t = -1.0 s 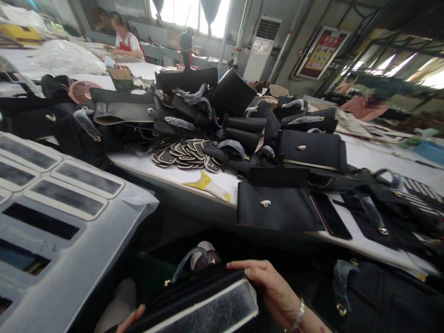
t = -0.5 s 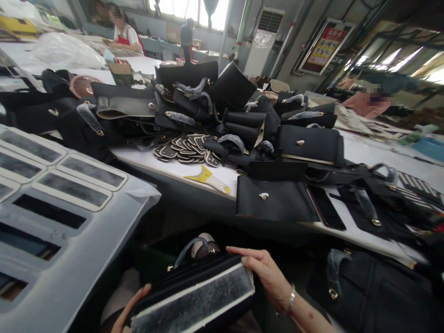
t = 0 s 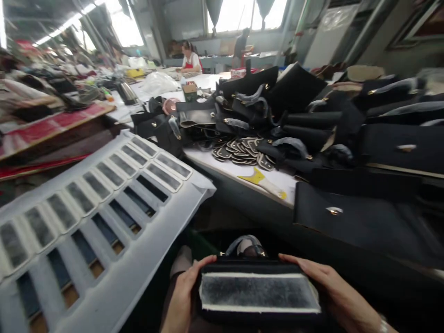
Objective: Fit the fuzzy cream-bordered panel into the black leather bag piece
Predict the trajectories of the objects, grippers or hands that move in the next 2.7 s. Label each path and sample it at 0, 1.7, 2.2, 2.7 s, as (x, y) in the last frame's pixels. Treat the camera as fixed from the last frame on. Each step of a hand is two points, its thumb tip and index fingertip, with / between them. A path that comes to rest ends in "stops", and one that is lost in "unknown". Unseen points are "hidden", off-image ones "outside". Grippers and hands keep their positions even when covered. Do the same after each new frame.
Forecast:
black leather bag with cream-bordered panel: (259, 290) (260, 290) (251, 282) (244, 293)
right hand: (297, 258)/(279, 257) (305, 259)/(283, 253) (298, 260)/(282, 252) (311, 277)/(293, 256)

